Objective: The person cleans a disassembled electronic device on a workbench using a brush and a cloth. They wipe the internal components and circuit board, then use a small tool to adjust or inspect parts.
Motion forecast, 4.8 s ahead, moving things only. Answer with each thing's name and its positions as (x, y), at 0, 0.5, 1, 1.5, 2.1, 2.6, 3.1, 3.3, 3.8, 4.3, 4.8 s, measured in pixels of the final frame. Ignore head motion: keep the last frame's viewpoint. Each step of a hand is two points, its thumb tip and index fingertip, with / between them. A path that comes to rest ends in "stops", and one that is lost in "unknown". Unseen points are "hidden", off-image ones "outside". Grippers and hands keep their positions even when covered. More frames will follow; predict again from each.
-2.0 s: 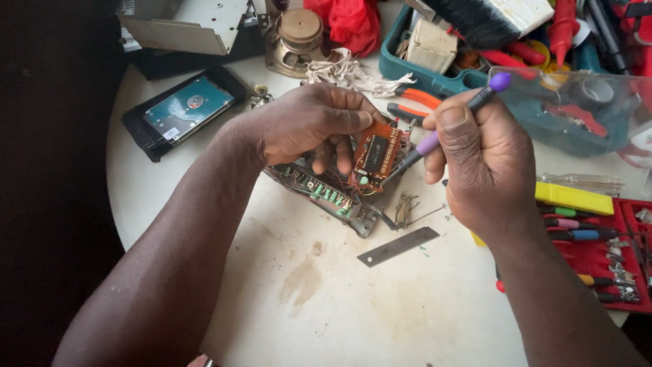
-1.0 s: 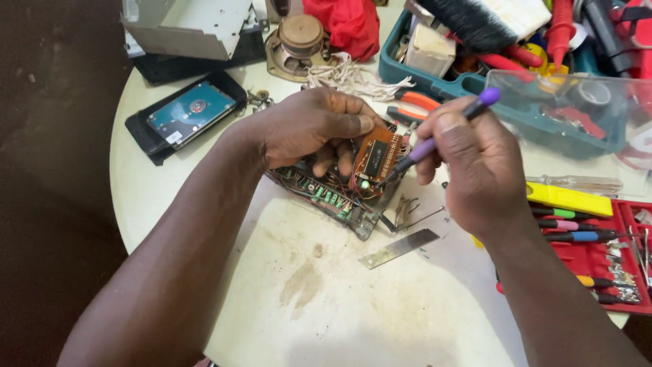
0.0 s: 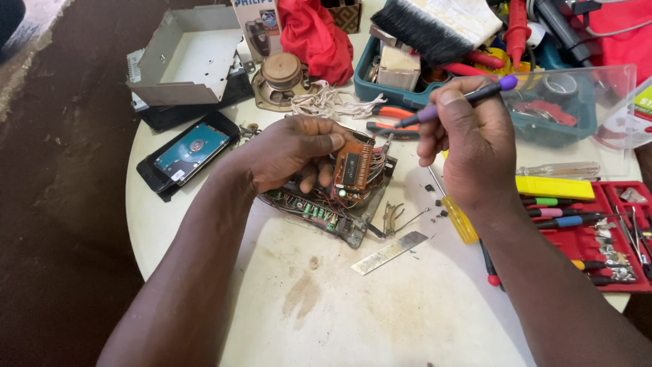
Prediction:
purple and black precision screwdriver: (444, 107) (441, 115) (428, 118) (433, 115) (425, 117) (412, 112) (410, 125) (396, 131) (379, 140) (373, 145) (371, 149)
small orange circuit board: (352, 170) (346, 169) (344, 172) (343, 173) (345, 171) (343, 168) (335, 164) (335, 161) (333, 160) stops
left hand: (341, 143)/(355, 155) (336, 142)/(346, 154) (334, 143)/(346, 153) (333, 144)/(345, 154) (333, 142)/(343, 151) (331, 141)/(343, 152) (323, 137)/(333, 149) (323, 138)/(334, 145) (320, 134)/(334, 144) (318, 137)/(328, 148) (315, 137)/(324, 152)
right hand: (448, 93)/(436, 102) (448, 102)/(433, 112) (432, 104)/(416, 114) (431, 98)/(419, 114) (423, 99)/(412, 116) (404, 99)/(396, 112) (407, 101)/(401, 125) (385, 114)/(382, 132) (364, 127)/(365, 142) (362, 131)/(360, 148) (360, 141)/(354, 150)

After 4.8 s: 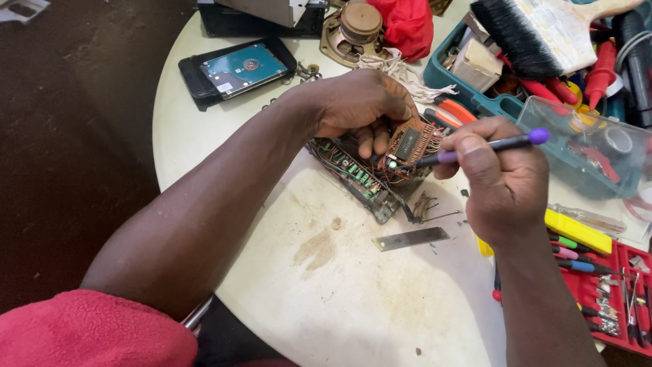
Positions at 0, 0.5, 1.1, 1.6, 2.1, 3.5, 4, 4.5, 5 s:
purple and black precision screwdriver: (471, 152) (463, 154) (459, 156) (456, 147) (449, 139) (488, 137) (498, 143) (501, 141) (504, 146)
small orange circuit board: (407, 146) (402, 149) (384, 147) (382, 147) (381, 148) (393, 155) (410, 162) (421, 167) (440, 172)
left hand: (403, 118)/(406, 136) (409, 118)/(411, 136) (412, 120)/(395, 130) (413, 121)/(399, 132) (410, 123)/(395, 136) (415, 123)/(398, 137) (418, 130)/(402, 140) (421, 130)/(405, 144) (425, 134)/(410, 147)
right hand: (467, 141)/(448, 146) (456, 140)/(443, 143) (450, 139)/(440, 147) (437, 137)/(441, 136) (426, 137)/(443, 131) (486, 121)/(488, 124) (491, 127)/(491, 130) (495, 126)/(492, 133) (516, 120)/(500, 136)

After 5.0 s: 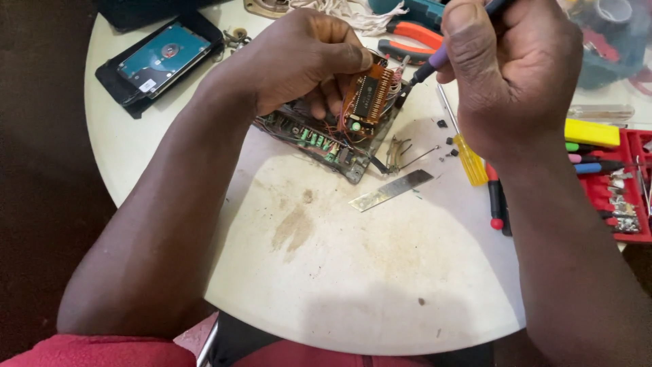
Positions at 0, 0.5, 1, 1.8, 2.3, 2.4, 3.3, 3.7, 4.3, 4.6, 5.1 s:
purple and black precision screwdriver: (458, 44) (465, 38) (461, 40) (509, 20) (440, 63) (438, 71) (458, 84) (443, 90) (437, 92) (450, 90) (445, 80)
small orange circuit board: (368, 99) (373, 95) (363, 99) (360, 113) (360, 113) (360, 113) (360, 113) (360, 113) hidden hidden hidden
left hand: (370, 61)/(356, 82) (370, 61)/(357, 82) (371, 62)/(359, 84) (343, 11)/(349, 48) outside/(301, 2) outside/(306, 7) (303, 57)/(315, 36) (324, 65)/(333, 49) (353, 77)/(344, 66) (356, 83)/(356, 72) (332, 71)/(332, 59)
right hand: (461, 4)/(453, 33) (460, 6)/(455, 31) (450, 12)/(452, 33) outside (418, 68)/(393, 60) (409, 74)/(390, 62) (430, 88)/(417, 84) (414, 96)/(407, 94) (415, 104)/(409, 117) (425, 100)/(422, 124) (421, 98)/(419, 87)

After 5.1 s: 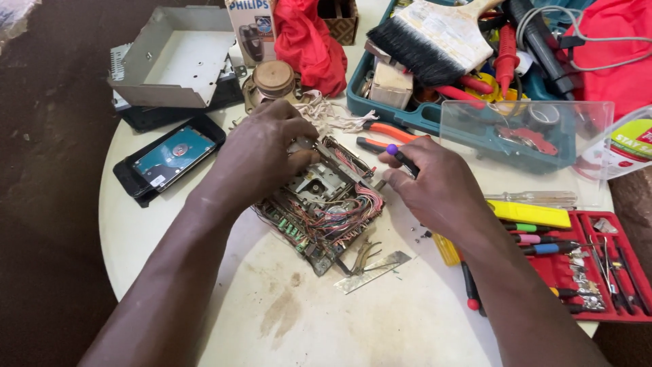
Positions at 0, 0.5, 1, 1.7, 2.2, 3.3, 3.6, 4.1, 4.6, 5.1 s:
purple and black precision screwdriver: (405, 161) (384, 190) (388, 189) (370, 188) (362, 183) (333, 182) (332, 176) (331, 179) (337, 189) (320, 244)
small orange circuit board: hidden hidden hidden (254, 203) (249, 207) (228, 196) (223, 201) (245, 205) (247, 200) (245, 197)
open cassette player chassis with wires: (316, 199) (305, 196) (299, 186) (284, 180) (280, 189) (270, 194) (268, 198) (273, 192) (268, 190) (275, 181)
left hand: (317, 154)/(317, 144) (330, 152)/(332, 144) (332, 224)/(323, 199) (286, 210)/(280, 198) (280, 204)/(279, 191) (273, 188)/(271, 163) (267, 189)/(274, 166) (290, 209)/(286, 177) (289, 194)/(288, 175) (292, 196)/(289, 176)
right hand: (387, 175)/(386, 165) (363, 199)/(354, 205) (370, 209)/(367, 206) (362, 210)/(357, 210) (340, 207)/(347, 196) (308, 196)/(316, 191) (306, 188)/(325, 197) (302, 188)/(329, 202) (312, 202)/(305, 192) (331, 247)/(299, 212)

